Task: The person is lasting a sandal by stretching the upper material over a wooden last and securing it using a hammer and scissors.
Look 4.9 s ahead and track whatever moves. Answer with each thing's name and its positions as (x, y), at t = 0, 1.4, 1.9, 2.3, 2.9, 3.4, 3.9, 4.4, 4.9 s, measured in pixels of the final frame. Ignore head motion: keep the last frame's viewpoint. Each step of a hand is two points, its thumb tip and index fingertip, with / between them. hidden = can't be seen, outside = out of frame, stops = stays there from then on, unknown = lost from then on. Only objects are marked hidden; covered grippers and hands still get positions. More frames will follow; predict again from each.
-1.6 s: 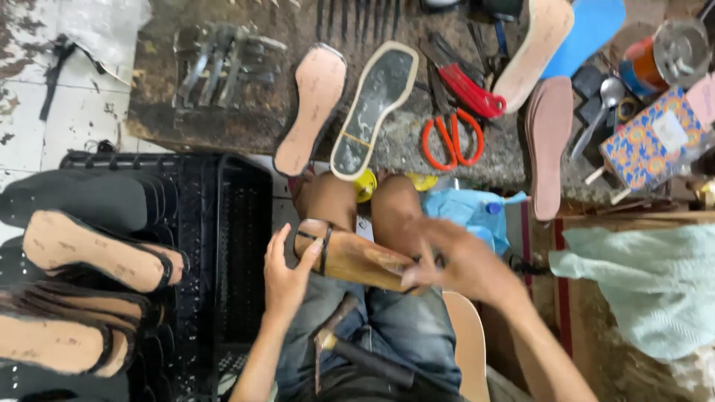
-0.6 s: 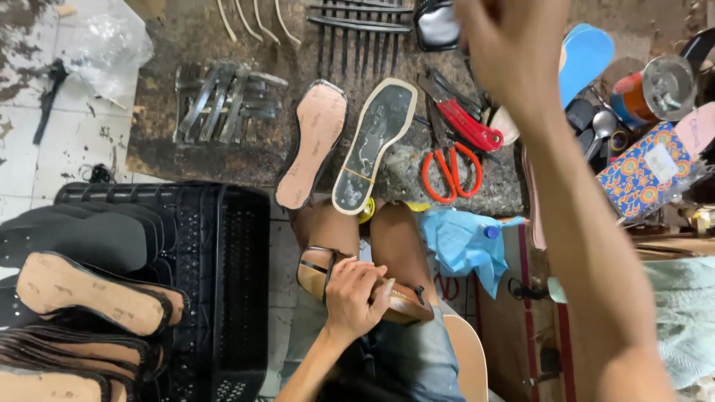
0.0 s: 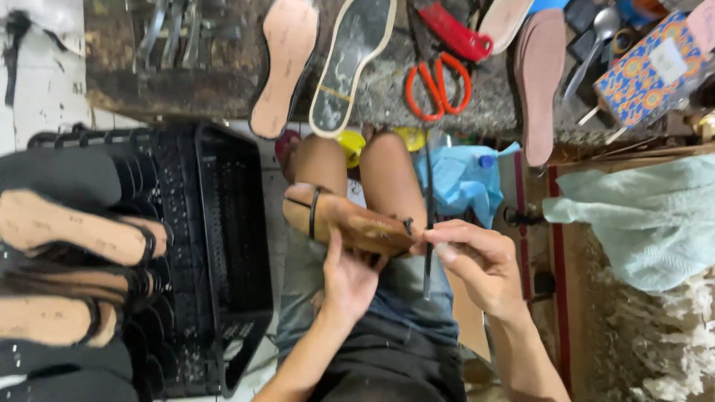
wooden last with sandal insole: (351, 223) (371, 195) (372, 199) (369, 194) (358, 204) (359, 233) (389, 240) (387, 214) (374, 204)
thin black strap: (429, 223) (353, 226) (353, 228) (360, 234) (387, 260) (370, 272) (384, 250) (366, 214) (357, 218)
left hand: (338, 231)/(358, 222) (338, 240)/(336, 213) (338, 233)/(344, 218) (336, 229)/(345, 220) (339, 253)/(318, 220) (328, 289)/(310, 247) (340, 252)/(348, 246) (347, 236)/(359, 208) (345, 240)/(357, 199)
right hand: (436, 251)/(424, 238) (360, 236)/(362, 241) (359, 236)/(362, 241) (368, 247)/(371, 251) (431, 285)/(426, 292) (430, 285)/(427, 296) (392, 274)/(391, 285) (369, 238)/(363, 245) (374, 241)/(369, 256)

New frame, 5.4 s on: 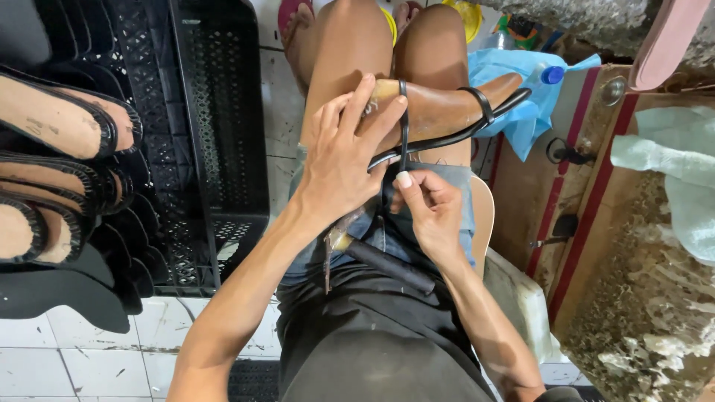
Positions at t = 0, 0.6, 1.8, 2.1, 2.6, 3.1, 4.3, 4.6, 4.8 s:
wooden last with sandal insole: (427, 116) (422, 114) (428, 90) (447, 133) (390, 161) (396, 134) (352, 75) (374, 89) (378, 96)
thin black strap: (403, 128) (397, 118) (392, 89) (425, 141) (396, 170) (388, 125) hidden hidden hidden
left hand: (375, 157)/(401, 103) (372, 181)/(393, 102) (387, 122)/(381, 77) (397, 146)/(396, 110) (316, 122)/(300, 120) (383, 147)/(336, 85) (385, 74)/(384, 64) (384, 76)/(386, 74) (411, 119)/(394, 68)
right hand: (404, 174)/(397, 189) (388, 161)/(385, 176) (381, 130)/(412, 95) (401, 197)/(441, 163) (462, 262)/(471, 155) (442, 170)/(451, 108) unknown

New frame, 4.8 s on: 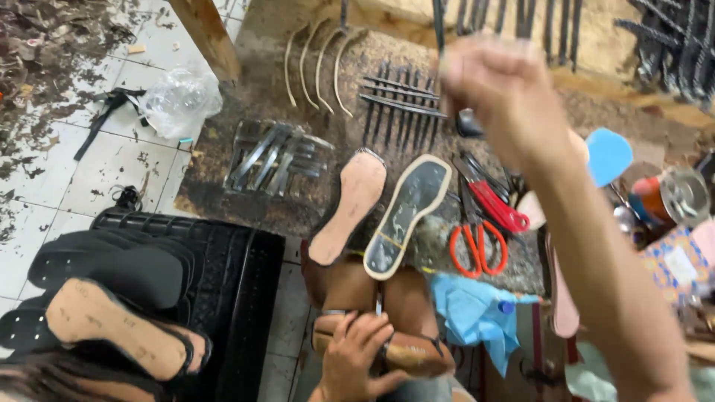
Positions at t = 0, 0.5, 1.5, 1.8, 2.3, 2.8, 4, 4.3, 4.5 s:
wooden last with sandal insole: (382, 345) (407, 389) (378, 370) (410, 364) (413, 344) (421, 346) (426, 352) (425, 351) (415, 346)
thin black strap: hidden hidden (397, 396) (393, 384) (387, 367) hidden hidden hidden (379, 373)
thin black strap: (439, 28) (379, 358) outside outside outside (424, 379) (427, 386) (427, 398) (421, 401)
left hand: (404, 364)/(392, 327) (400, 377)/(404, 377) (396, 397)/(383, 357) (410, 368)/(414, 362) (384, 377)/(400, 345) (388, 373)/(407, 355) (393, 368)/(429, 365) (394, 369)/(420, 360) (398, 387)/(402, 351)
right hand: (445, 63)/(444, 88) outside outside outside (437, 394)/(432, 401) (424, 389)/(423, 392) (424, 394)/(423, 399) outside outside

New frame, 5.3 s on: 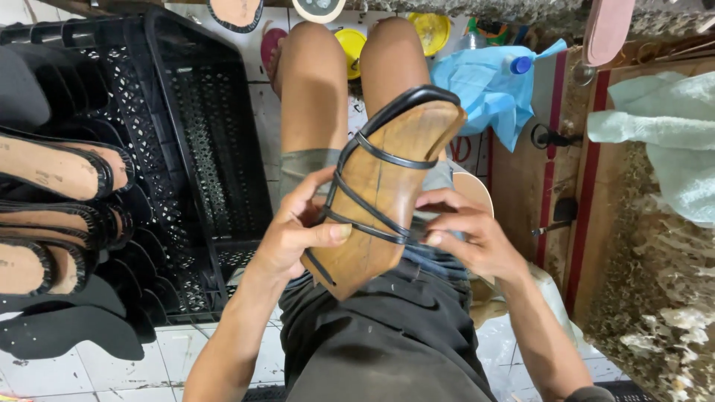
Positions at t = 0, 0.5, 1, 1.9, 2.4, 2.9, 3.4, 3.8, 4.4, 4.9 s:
wooden last with sandal insole: (378, 190) (397, 154) (377, 134) (374, 134) (369, 122) (356, 123) (363, 111) (365, 118) (360, 110) (368, 103)
thin black strap: (363, 227) (359, 152) (349, 142) (350, 145) (342, 140) (335, 133) (338, 124) (338, 121) (335, 115) (342, 108)
thin black strap: (371, 209) (379, 167) (359, 155) (358, 144) (348, 137) (341, 133) (343, 124) (344, 116) (341, 111) (349, 103)
hammer with black handle: (357, 252) (357, 252) (357, 252) (357, 252) (357, 252) (357, 252) (357, 252) (355, 228) (467, 180) (513, 226)
left hand: (347, 232)/(343, 169) (356, 195)/(341, 159) (344, 177)/(352, 122) (343, 177)/(350, 118) (335, 181)/(339, 108) (337, 174)/(336, 102) (329, 173)/(327, 109) (315, 165)/(313, 114) (315, 158)/(313, 103) (316, 149)/(316, 101)
right hand: (426, 234)/(424, 240) (390, 190)/(384, 204) (376, 190)/(374, 195) (358, 177)/(357, 187) (350, 162)/(372, 142) (331, 162)/(339, 117) (325, 192)/(344, 141) (348, 247)/(342, 221) (418, 195)/(408, 181) (458, 226)/(446, 205)

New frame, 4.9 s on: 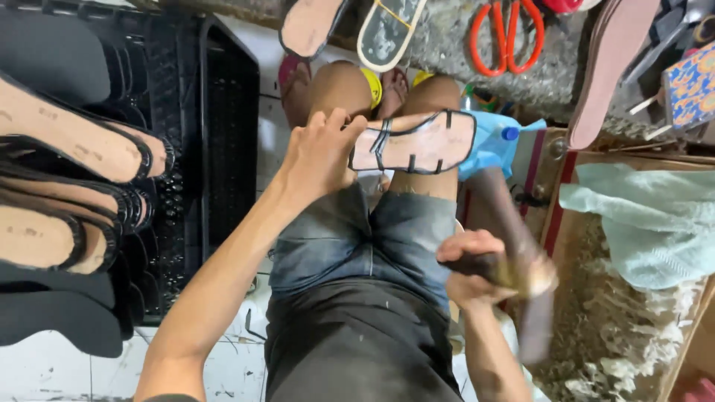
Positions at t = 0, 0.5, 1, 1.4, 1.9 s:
wooden last with sandal insole: (402, 143) (408, 145) (410, 157) (398, 166) (371, 178)
thin black strap: (379, 143) (382, 143) (384, 155) (381, 178) (377, 215)
thin black strap: (385, 140) (389, 141) (390, 152) (382, 169) (370, 198)
hammer with black handle: (508, 268) (466, 242) (371, 255) (354, 258) hidden
left hand: (346, 173)/(359, 133) (352, 173)/(362, 133) (362, 185)/(363, 143) (395, 175)/(426, 156) (346, 161)/(373, 124)
right hand: (465, 261)/(453, 242) (444, 254)/(441, 231) (373, 267)/(387, 245) (365, 264)/(367, 247) (364, 267)/(405, 212)

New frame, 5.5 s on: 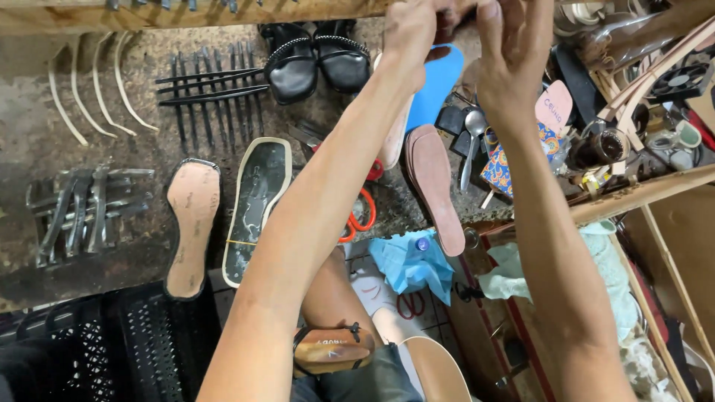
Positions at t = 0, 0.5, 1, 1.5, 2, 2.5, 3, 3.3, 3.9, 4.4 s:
wooden last with sandal insole: (333, 348) (333, 348) (288, 398) outside outside (305, 398) (308, 396) (293, 390) (275, 393) (280, 371)
thin black strap: hidden (301, 375) (308, 395) (291, 387) (308, 376) (315, 369) (318, 365) (299, 369) (295, 376) (282, 367)
thin black strap: hidden (293, 366) (301, 394) (299, 396) (316, 385) (324, 378) (326, 374) (307, 376) (288, 381) (268, 377)
braided black strap: hidden (416, 292) outside outside outside outside outside outside outside (266, 398)
left hand: (435, 1)/(449, 9) (317, 226)/(316, 217) (253, 394)/(249, 370) outside outside outside outside outside outside outside/(237, 381)

